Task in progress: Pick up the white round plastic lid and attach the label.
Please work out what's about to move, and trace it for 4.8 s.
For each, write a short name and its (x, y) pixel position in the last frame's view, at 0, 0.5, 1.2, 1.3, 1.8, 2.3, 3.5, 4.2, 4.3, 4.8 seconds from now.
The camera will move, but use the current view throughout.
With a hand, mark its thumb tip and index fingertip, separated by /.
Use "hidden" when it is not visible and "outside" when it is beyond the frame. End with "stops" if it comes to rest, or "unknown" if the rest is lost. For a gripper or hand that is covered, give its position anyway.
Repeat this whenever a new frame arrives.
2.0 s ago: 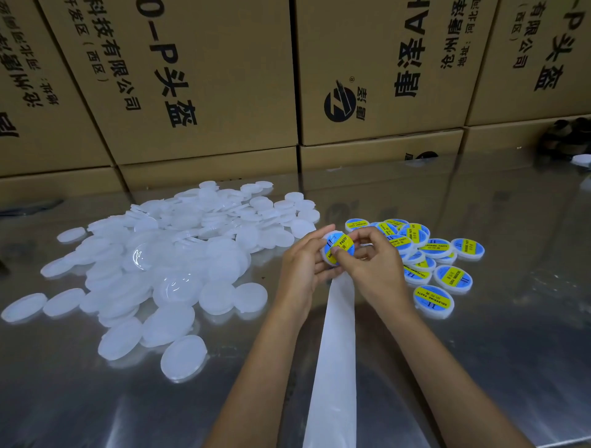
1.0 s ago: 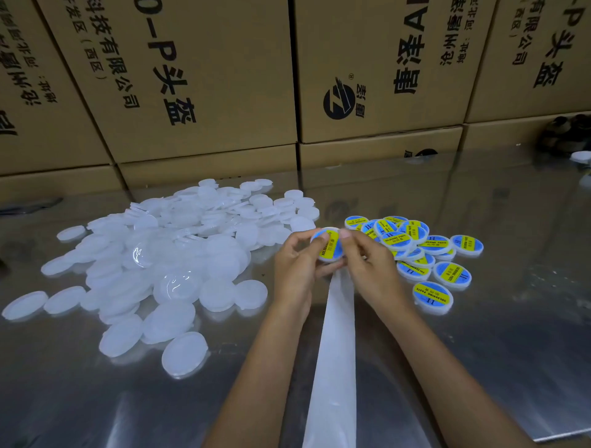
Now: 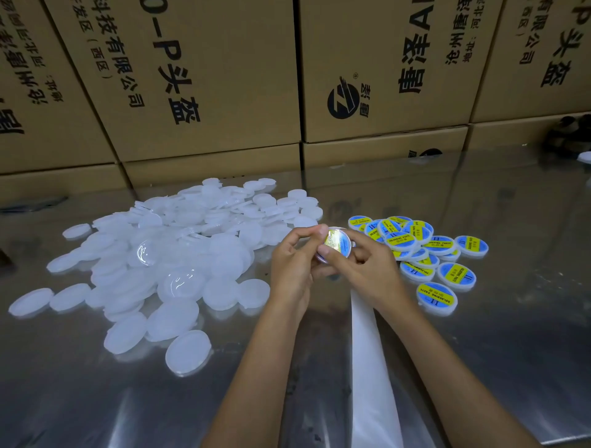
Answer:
white round plastic lid: (334, 244) (339, 248) (335, 250) (339, 246) (394, 231) (396, 237) stops
white round plastic lid: (253, 293) (253, 293) (253, 293) (253, 293) (253, 293) (253, 293) (295, 250) (326, 246) (325, 248) (320, 244)
round blue and yellow label: hidden hidden hidden hidden hidden hidden (341, 262) (336, 272) (334, 273) (329, 275)
label roll with white backing strip: (364, 323) (364, 323) (364, 323) (364, 323) (364, 323) (364, 323) (320, 318) (300, 320) stops
left hand: (327, 231)/(327, 233) (351, 261)/(344, 235) (322, 240)/(332, 238) (329, 246)/(337, 231) (319, 252)/(320, 229) (261, 258)/(275, 250) (306, 242)/(294, 242) (330, 235)/(334, 241) (331, 237)/(335, 242) (323, 229)/(331, 238)
right hand: (322, 245)/(324, 232) (356, 228)/(339, 253) (341, 239)/(330, 233) (345, 237)/(335, 230) (388, 242)/(410, 221) (364, 253)/(355, 240) (338, 267)/(345, 252) (328, 276)/(344, 258) (325, 278)/(341, 261) (328, 279)/(342, 274)

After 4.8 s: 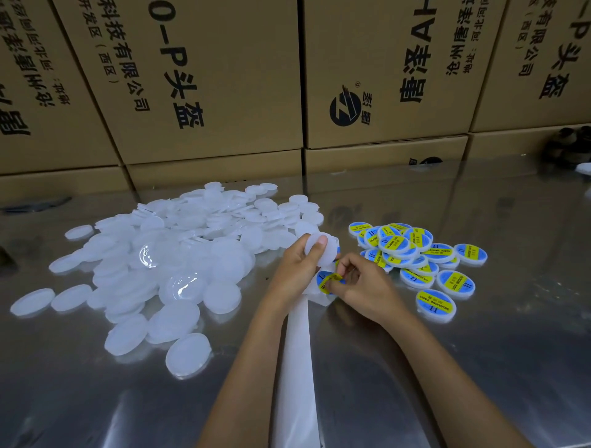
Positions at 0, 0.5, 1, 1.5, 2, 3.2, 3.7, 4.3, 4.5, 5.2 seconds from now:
white round plastic lid: (321, 249) (310, 244) (308, 241) (331, 245) (334, 245) (341, 249) (336, 259) (336, 256) (331, 256) (335, 250)
round blue and yellow label: (329, 281) (349, 259) (345, 250) (336, 248) (334, 245) (341, 249) (336, 259) (336, 256) (331, 256) (335, 250)
label roll with white backing strip: (298, 323) (334, 317) stops
left hand: (324, 235)/(332, 244) (309, 234)/(317, 237) (296, 234)/(314, 234) (318, 237)/(339, 240) (321, 236)/(339, 236) (347, 250)/(346, 231) (331, 231)/(347, 244) (324, 230)/(341, 237) (320, 229)/(338, 245) (319, 230)/(329, 266)
right hand: (328, 284)/(342, 280) (353, 261)/(360, 263) (344, 250)/(356, 246) (330, 250)/(347, 241) (331, 246)/(352, 235) (353, 230)/(360, 268) (344, 240)/(354, 282) (332, 241)/(354, 280) (334, 245)/(344, 284) (330, 248)/(343, 275)

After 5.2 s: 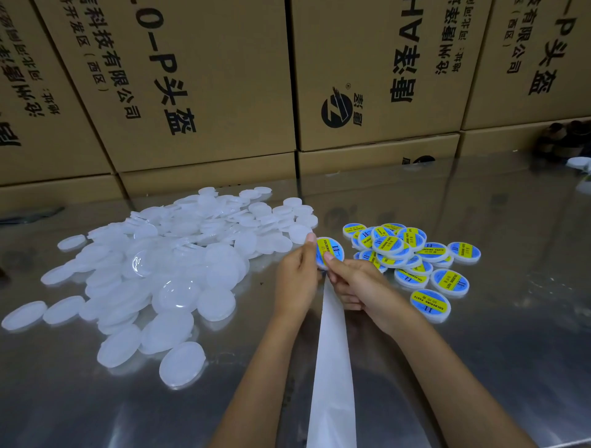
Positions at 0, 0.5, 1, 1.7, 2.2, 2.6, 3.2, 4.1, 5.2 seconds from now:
white round plastic lid: (328, 253) (387, 243) (370, 245) stops
white round plastic lid: (245, 243) (245, 243) (245, 243) (245, 244) (327, 251) (331, 247) (292, 254) (296, 266) hidden
round blue and yellow label: (328, 253) (387, 243) (371, 244) stops
round blue and yellow label: hidden hidden hidden hidden hidden hidden hidden (322, 279) (311, 289)
label roll with white backing strip: (333, 323) (333, 323) (333, 323) (333, 323) (333, 323) (333, 323) (333, 323) (299, 325) (291, 327)
left hand: (311, 234)/(322, 269) (304, 249)/(315, 257) (275, 251)/(283, 254) (259, 242)/(244, 227) (312, 244)/(329, 243) (317, 238)/(333, 246) (292, 251)/(294, 233) (322, 259)/(313, 264) (310, 268)/(309, 281)
right hand: (323, 251)/(337, 278) (384, 240)/(373, 252) (380, 250)/(365, 251) (364, 251)/(355, 259) (319, 257)/(325, 237) (344, 256)/(337, 248) (351, 258)/(345, 234) (314, 290)/(325, 273) (310, 288)/(322, 285)

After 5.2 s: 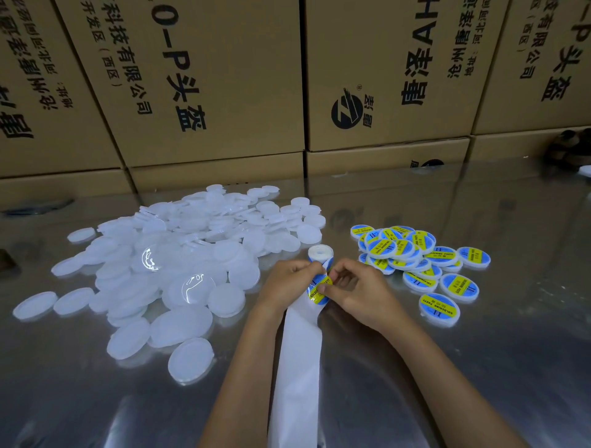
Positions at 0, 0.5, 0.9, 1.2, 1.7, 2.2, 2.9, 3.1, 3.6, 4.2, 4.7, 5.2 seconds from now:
white round plastic lid: hidden hidden (302, 253) (323, 252) (333, 253) (336, 250) (338, 257) (329, 260) (340, 262) (329, 257) (342, 255) (378, 250)
round blue and yellow label: (319, 289) (345, 275) (339, 250) (331, 253) (334, 254) (336, 250) (338, 257) (329, 260) (340, 262) (329, 257) (342, 255) (378, 250)
label roll with white backing strip: (303, 325) (304, 322) (329, 324) stops
left hand: (318, 268)/(317, 281) (319, 268)/(319, 276) (294, 238)/(311, 234) (309, 244)/(329, 230) (322, 245)/(340, 228) (328, 242)/(342, 225) (338, 265)/(343, 233) (333, 252)/(333, 235) (329, 247)/(341, 238) (335, 244)/(331, 238) (330, 253)/(340, 232) (295, 256)/(306, 244)
right hand: (318, 288)/(331, 285) (342, 271)/(352, 273) (339, 254)/(350, 254) (329, 254)/(344, 256) (332, 253)/(349, 255) (324, 256)/(358, 271) (352, 244)/(359, 280) (346, 247)/(348, 273) (339, 250)/(361, 282) (336, 247)/(348, 272) (350, 246)/(353, 278) (399, 250)/(384, 257)

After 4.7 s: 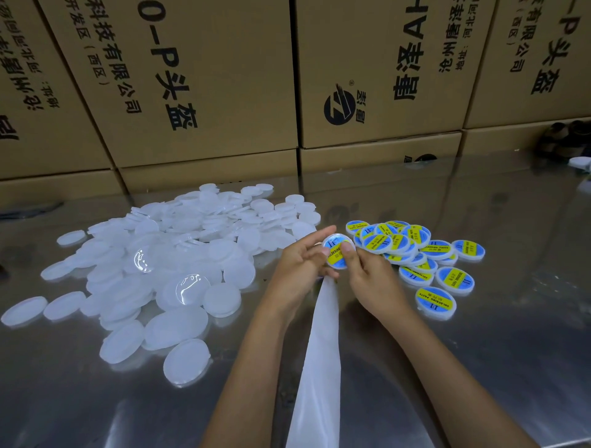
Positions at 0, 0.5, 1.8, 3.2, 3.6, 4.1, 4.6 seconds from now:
white round plastic lid: (338, 251) (374, 245) hidden (340, 254) stops
white round plastic lid: (238, 272) (238, 272) (328, 249) (318, 245) (318, 246) (329, 241) (340, 245)
round blue and yellow label: (338, 251) (374, 245) hidden (340, 254) stops
round blue and yellow label: hidden hidden hidden (331, 279) (360, 267) (339, 244) (341, 245)
label roll with white backing strip: (326, 321) (326, 321) (326, 321) (311, 323) (325, 320) stops
left hand: (326, 249)/(335, 227) (291, 253)/(302, 241) (318, 242)/(322, 241) (312, 249)/(320, 224) (314, 249)/(322, 225) (314, 240)/(325, 223) (326, 242)/(339, 223)
right hand: (346, 242)/(350, 273) (395, 245)/(380, 252) (336, 250)/(331, 252) (326, 284)/(339, 274) (358, 260)/(348, 265) (333, 246)/(350, 240) (332, 247)/(352, 242)

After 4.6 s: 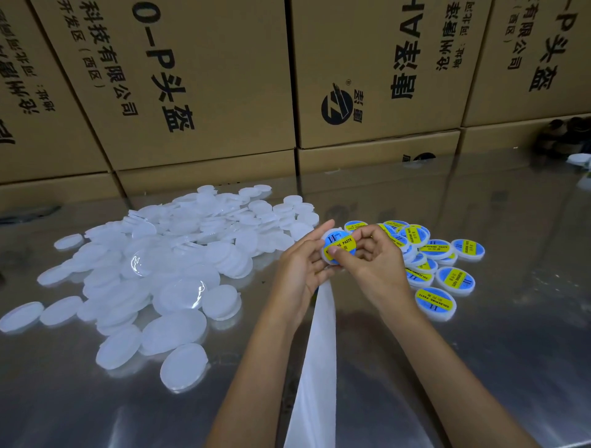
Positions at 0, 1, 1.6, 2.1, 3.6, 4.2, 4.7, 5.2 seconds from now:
white round plastic lid: (337, 247) (341, 248) (343, 255) (337, 247) (431, 229) (439, 237) stops
round blue and yellow label: (339, 247) (341, 248) (343, 255) (337, 248) (431, 229) (439, 236) stops
left hand: (323, 243)/(336, 224) (328, 244)/(340, 230) (336, 252)/(350, 236) (325, 238)/(334, 230) (294, 240)/(302, 233) (271, 252)/(282, 241) (246, 250)/(244, 216) (247, 223)/(244, 230)
right hand: (330, 248)/(350, 243) (354, 229)/(364, 251) (363, 230)/(370, 255) (354, 235)/(363, 255) (424, 238)/(409, 239) (386, 232)/(375, 239) (327, 263)/(330, 276) (329, 269)/(331, 262)

